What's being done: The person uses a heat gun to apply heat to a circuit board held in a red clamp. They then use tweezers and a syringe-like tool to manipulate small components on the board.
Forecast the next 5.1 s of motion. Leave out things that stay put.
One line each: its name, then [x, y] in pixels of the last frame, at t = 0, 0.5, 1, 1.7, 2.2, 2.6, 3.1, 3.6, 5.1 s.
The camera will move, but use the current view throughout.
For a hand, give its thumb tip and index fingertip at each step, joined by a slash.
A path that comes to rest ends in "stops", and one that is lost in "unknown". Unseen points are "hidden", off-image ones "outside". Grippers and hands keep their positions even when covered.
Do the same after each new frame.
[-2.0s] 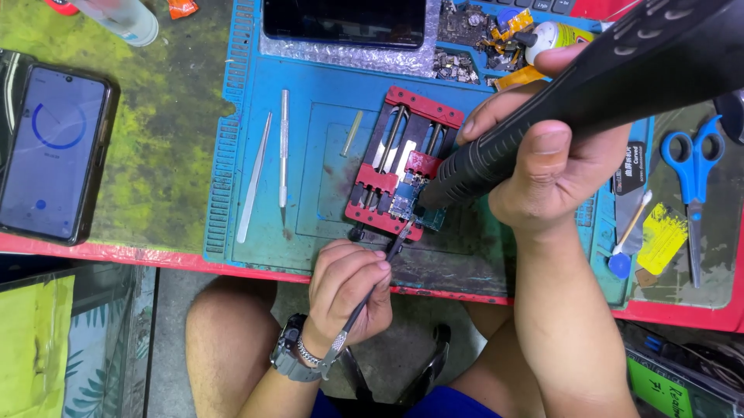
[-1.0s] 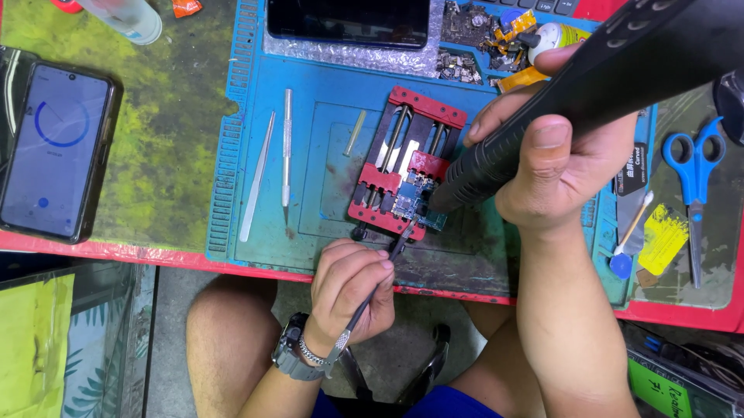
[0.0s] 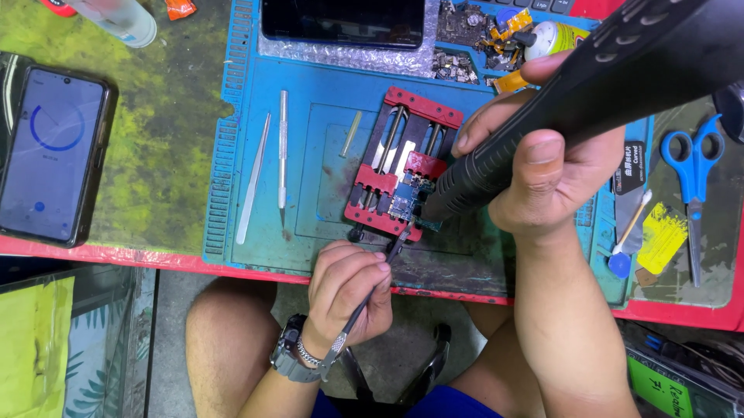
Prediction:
right hand: [541, 140]/[533, 81] [551, 139]/[542, 79] [549, 141]/[535, 86] [545, 137]/[552, 80] [553, 136]/[547, 77] [555, 135]/[549, 79] [554, 138]/[548, 78] [545, 142]/[543, 81] [564, 133]/[564, 73]

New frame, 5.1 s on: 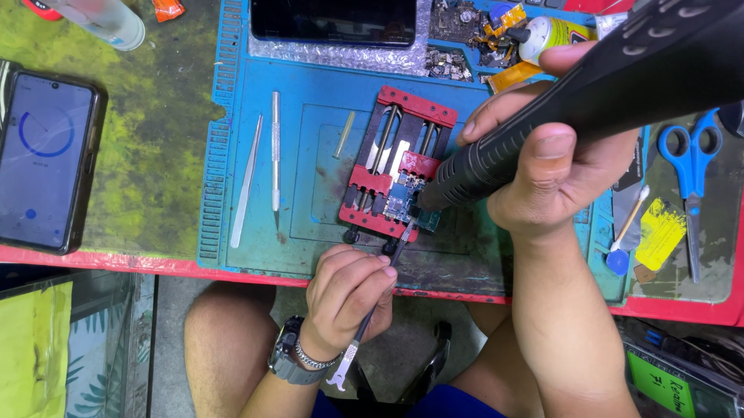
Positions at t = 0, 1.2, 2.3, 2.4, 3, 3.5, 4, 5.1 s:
right hand: [557, 132]/[556, 70] [535, 140]/[536, 81] [537, 144]/[535, 80] [533, 149]/[531, 81] [535, 138]/[534, 80] [531, 144]/[530, 82] stops

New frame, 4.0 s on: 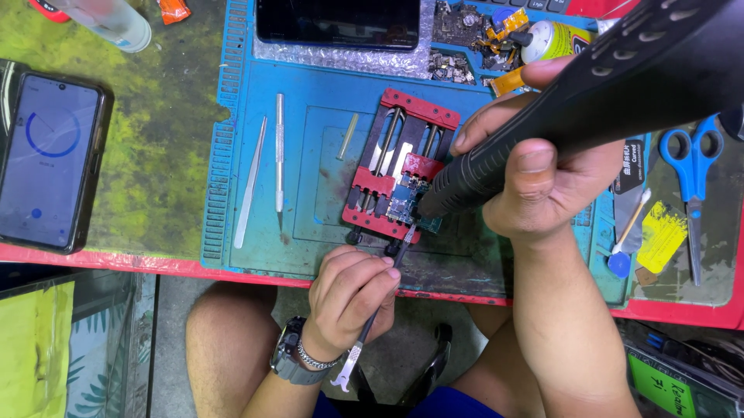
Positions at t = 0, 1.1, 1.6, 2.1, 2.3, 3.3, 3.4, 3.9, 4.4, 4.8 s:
right hand: [532, 145]/[535, 86] [532, 145]/[535, 83] [535, 155]/[531, 84] [518, 163]/[525, 87] [522, 163]/[524, 83] [518, 158]/[532, 85] [518, 159]/[526, 85] [518, 156]/[529, 84] stops

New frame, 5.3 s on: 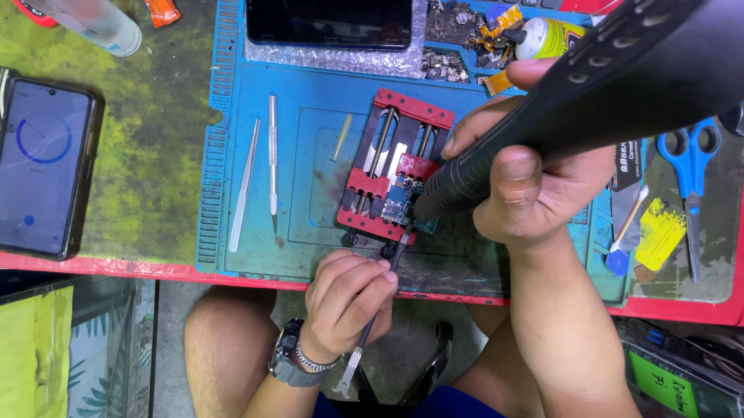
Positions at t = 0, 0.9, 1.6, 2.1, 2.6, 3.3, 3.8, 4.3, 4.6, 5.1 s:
black heat gun: [572, 110] [579, 106] [584, 105] [586, 98] [584, 105] [589, 102] [595, 98] [602, 92] [605, 92] [614, 89]
black-handled metal pry tool: [374, 313] [374, 313] [375, 311] [375, 311] [376, 311] [375, 308] [379, 303] [377, 304] [379, 302] [381, 296]
left hand: [386, 278]/[393, 277] [388, 280]/[393, 276] [387, 275]/[394, 271] [389, 274]/[394, 271] [391, 273]/[396, 269] [388, 273]/[395, 268] [389, 272]/[396, 267] [390, 271]/[397, 266] [390, 271]/[397, 264] [395, 262]/[399, 256]
right hand: [513, 154]/[527, 80] [544, 141]/[554, 76] [551, 144]/[554, 72] [556, 129]/[570, 72] [543, 139]/[547, 76] [557, 135]/[567, 69] [567, 131]/[570, 66] [584, 113]/[596, 51] [587, 115]/[593, 52] [595, 110]/[603, 46]

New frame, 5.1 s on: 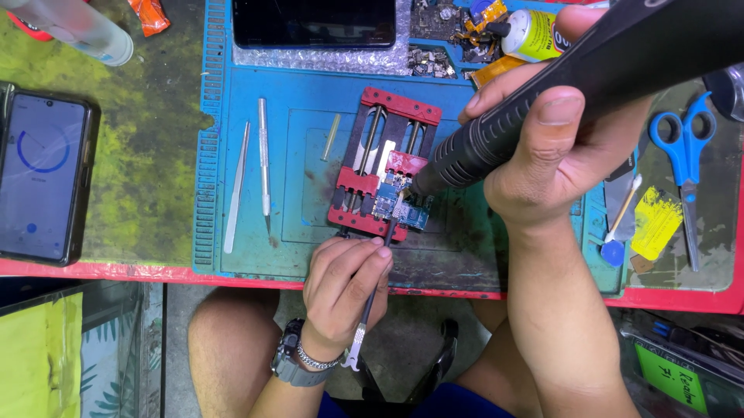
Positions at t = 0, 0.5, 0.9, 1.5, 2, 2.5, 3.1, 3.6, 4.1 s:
black heat gun: [581, 77] [574, 78] [555, 83] [537, 92] [531, 90] [539, 89] [593, 58] outside outside
black-handled metal pry tool: [372, 293] [371, 292] [366, 298] [360, 303] [358, 302] [362, 304] [346, 301] [271, 275] [285, 248]
left hand: [386, 258]/[388, 252] [384, 258]/[387, 250] [383, 269]/[384, 261] [379, 277]/[378, 267] [375, 279]/[375, 267] [381, 279]/[381, 267] [370, 277]/[373, 265] [310, 255]/[314, 238] [315, 246]/[319, 229]
right hand: [561, 98]/[570, 35] [544, 97]/[554, 35] [523, 109]/[544, 48] [505, 114]/[525, 54] [495, 118]/[512, 60] [506, 113]/[532, 52] [549, 86]/[566, 31] outside outside

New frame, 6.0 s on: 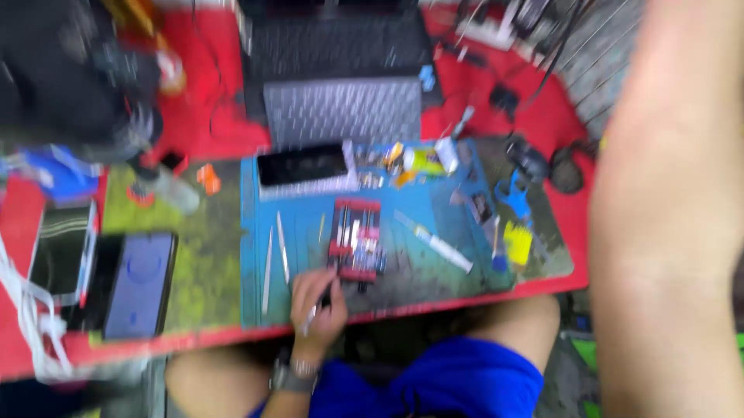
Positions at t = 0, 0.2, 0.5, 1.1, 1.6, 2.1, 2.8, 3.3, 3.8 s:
black-handled metal pry tool: [319, 304] [311, 313] [313, 303] [296, 308] [312, 279] [319, 282] stops
silver tweezers: [267, 272] [267, 272] [267, 272] [267, 272] [267, 272] [275, 262] [266, 263] [344, 260] [344, 258]
left hand: [336, 279]/[337, 271] [330, 287]/[327, 283] [331, 283]/[328, 283] [303, 303]/[310, 296] [308, 294]/[319, 273] [273, 279]/[258, 276] [269, 281]/[257, 286] [325, 270]/[332, 262] [327, 265]/[336, 265]

